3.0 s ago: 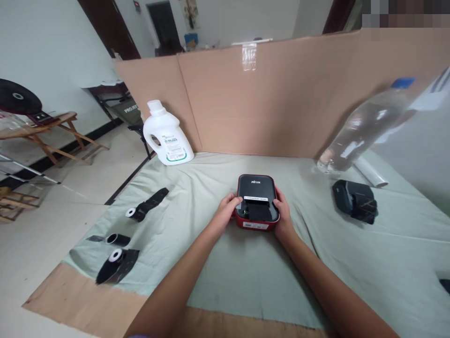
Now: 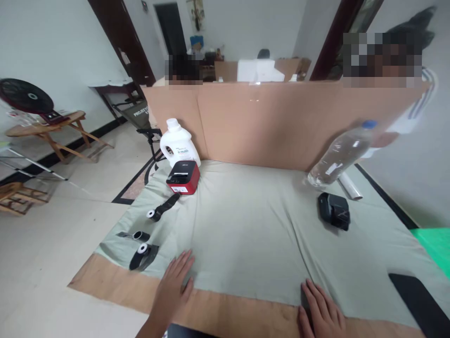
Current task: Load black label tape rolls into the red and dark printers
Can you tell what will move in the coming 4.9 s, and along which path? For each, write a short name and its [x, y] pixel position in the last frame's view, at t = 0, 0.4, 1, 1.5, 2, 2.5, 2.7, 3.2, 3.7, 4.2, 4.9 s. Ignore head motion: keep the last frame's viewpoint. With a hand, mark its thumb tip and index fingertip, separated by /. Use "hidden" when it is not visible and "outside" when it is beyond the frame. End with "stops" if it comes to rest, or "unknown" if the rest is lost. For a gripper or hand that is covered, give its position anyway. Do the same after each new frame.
small dark label printer: [333, 210] [333, 210] [333, 210] [324, 207] [256, 214] [252, 216] stops
left hand: [189, 274]/[196, 256] [189, 274]/[195, 256] [191, 275]/[194, 254] [191, 275]/[194, 255] [191, 276]/[194, 255] [191, 276]/[194, 255] [192, 272]/[193, 254] [244, 221]/[245, 207] [239, 223]/[245, 210] stops
right hand: [303, 307]/[301, 282] [302, 306]/[301, 284] [320, 267]/[321, 261] [312, 205]/[333, 200] [247, 219]/[259, 204] [243, 220]/[255, 205] [251, 217]/[264, 204] [267, 222]/[264, 210] stops

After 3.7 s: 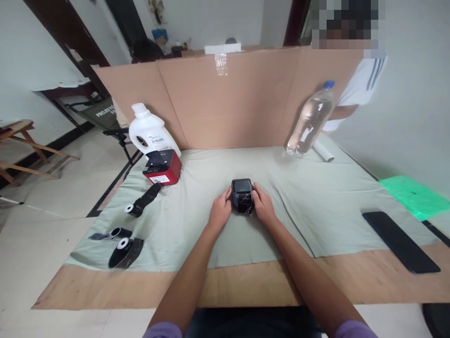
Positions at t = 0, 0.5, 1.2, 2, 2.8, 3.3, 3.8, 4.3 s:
left hand: [227, 200]/[231, 187] [226, 202]/[232, 189] [227, 204]/[233, 189] [228, 203]/[232, 189] [228, 203]/[233, 188] [231, 201]/[223, 181] [229, 200]/[226, 181] [229, 193]/[226, 178]
right hand: [253, 191]/[251, 183] [251, 192]/[250, 184] [251, 192]/[251, 184] [235, 202]/[255, 181] stops

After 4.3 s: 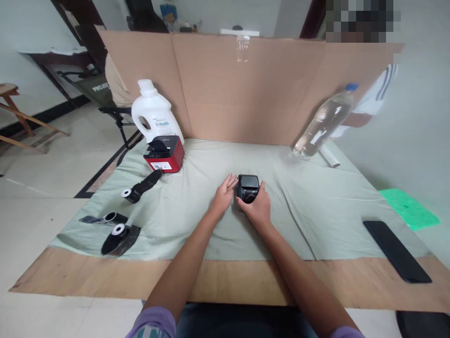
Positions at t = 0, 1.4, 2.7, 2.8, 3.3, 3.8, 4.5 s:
black label tape roll: [131, 194] [131, 194] [149, 178] [181, 174] [247, 178] [246, 180] [248, 182]
black label tape roll: hidden [210, 191] [155, 205] stops
left hand: [234, 188]/[233, 172] [208, 183]/[216, 184] [150, 179]/[151, 173] [183, 175]/[182, 163] [250, 176]/[251, 169] [243, 182]/[243, 171] [243, 182]/[245, 173]
right hand: [238, 197]/[262, 181] [277, 190]/[273, 184] [267, 189]/[268, 184] [265, 187]/[265, 181] [253, 180]/[250, 179] [252, 180]/[245, 177] [252, 179]/[242, 173]

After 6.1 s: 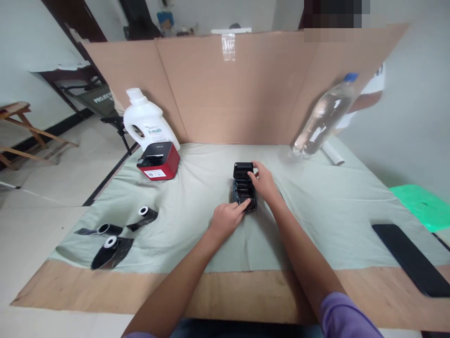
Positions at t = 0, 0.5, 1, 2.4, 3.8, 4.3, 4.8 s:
red and black label printer: [158, 161] [158, 161] [158, 161] [158, 161] [181, 153] [246, 189] [245, 192]
small dark label printer: [244, 192] [243, 196] [243, 197] [330, 187] [327, 185] stops
left hand: [242, 211]/[248, 200] [240, 214]/[250, 207] [240, 216]/[249, 208] [328, 178]/[317, 170] [167, 156]/[173, 161] [230, 192]/[232, 186] [229, 196]/[232, 187]
right hand: [251, 172]/[250, 163] [252, 188]/[249, 186] [249, 190]/[248, 179] [329, 201]/[335, 184] [179, 171]/[193, 144] [241, 211]/[262, 185] [242, 213]/[260, 189]

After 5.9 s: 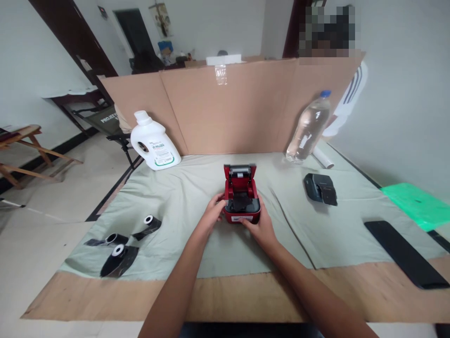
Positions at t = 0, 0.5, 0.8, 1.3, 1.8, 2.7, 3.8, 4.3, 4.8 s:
red and black label printer: [241, 201] [243, 201] [243, 201] [242, 199] [241, 197] [240, 198] [237, 191] stops
black label tape roll: [120, 255] [120, 255] [120, 255] [120, 255] [120, 255] [120, 255] [224, 208] [242, 194] [239, 193]
black label tape roll: [240, 197] [241, 195] [241, 195] [173, 196] [123, 210] [131, 223] stops
left hand: [226, 202]/[227, 194] [238, 193]/[243, 193] [241, 196]/[243, 197] [179, 194]/[178, 190] [128, 213]/[123, 208] [99, 248]/[97, 243] [233, 212]/[233, 205] [240, 228]/[231, 217] [244, 224]/[245, 213]
right hand: [241, 217]/[256, 193] [242, 216]/[253, 193] [243, 217]/[256, 193] [242, 217]/[255, 192] [241, 216]/[256, 192] [241, 217]/[256, 192] [232, 213]/[219, 202] [247, 192]/[242, 189] [244, 191]/[240, 193]

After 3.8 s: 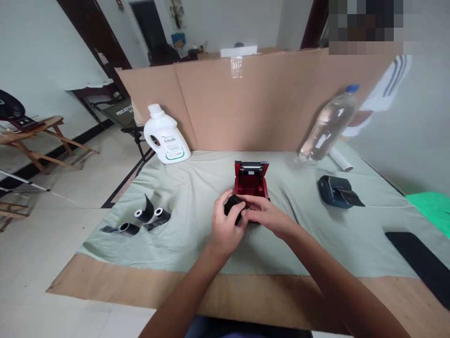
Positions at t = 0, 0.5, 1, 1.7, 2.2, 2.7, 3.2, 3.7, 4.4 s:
red and black label printer: [252, 188] [252, 188] [252, 188] [253, 194] [254, 193] [251, 194] [251, 191] [245, 191] [170, 166]
black label tape roll: [235, 207] [252, 193] stops
left hand: [243, 212]/[245, 204] [250, 228]/[241, 215] [253, 224]/[254, 213] [249, 216]/[256, 208] [246, 229]/[256, 219] [232, 209]/[231, 201] [239, 193]/[236, 190] [238, 192]/[236, 191] [179, 175]/[184, 168]
right hand: [243, 213]/[230, 200] [258, 192]/[252, 188] [254, 190]/[250, 192] [264, 172]/[264, 164] [266, 178]/[265, 172] [266, 194]/[268, 181] [265, 195]/[266, 180] [267, 194]/[265, 183] [200, 188]/[204, 168]

